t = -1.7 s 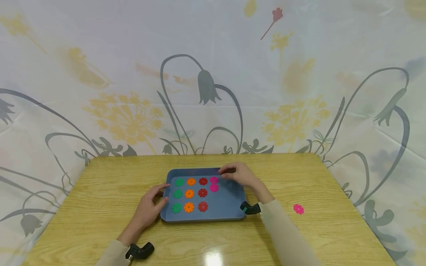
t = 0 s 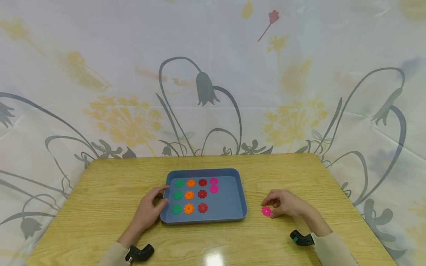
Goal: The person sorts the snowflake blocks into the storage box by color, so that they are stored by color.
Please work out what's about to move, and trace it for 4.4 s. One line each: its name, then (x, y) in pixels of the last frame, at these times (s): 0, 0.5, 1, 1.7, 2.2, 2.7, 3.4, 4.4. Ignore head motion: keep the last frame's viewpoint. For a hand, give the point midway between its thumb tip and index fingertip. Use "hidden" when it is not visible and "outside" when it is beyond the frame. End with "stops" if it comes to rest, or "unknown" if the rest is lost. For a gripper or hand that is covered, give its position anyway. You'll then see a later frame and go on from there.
pink snowflake block: (266, 211) (267, 210) (265, 207) (265, 202) (262, 193) (255, 186) (233, 186) (215, 188)
right hand: (267, 209) (268, 209) (266, 206) (266, 197) (263, 189) (256, 183) (234, 184) (218, 184)

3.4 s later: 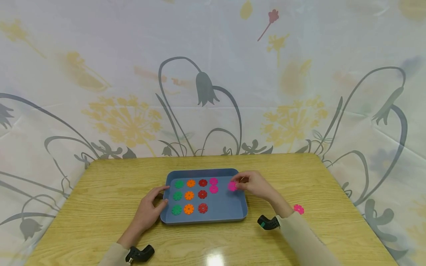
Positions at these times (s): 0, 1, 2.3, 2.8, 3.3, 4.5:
pink snowflake block: (233, 186) (215, 189) (215, 197) stops
right hand: (235, 184) (218, 184) (217, 192) (217, 190) (223, 179) (286, 189)

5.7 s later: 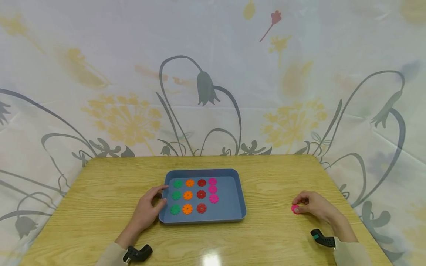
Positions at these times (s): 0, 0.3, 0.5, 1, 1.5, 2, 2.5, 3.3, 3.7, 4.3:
pink snowflake block: (296, 209) (296, 207) (297, 206) (297, 202) (287, 196) (270, 192) (251, 187) (227, 189) (216, 193) (215, 202)
right hand: (294, 206) (295, 204) (295, 203) (294, 196) (288, 190) (272, 188) (253, 184) (228, 186) (219, 189) (217, 197)

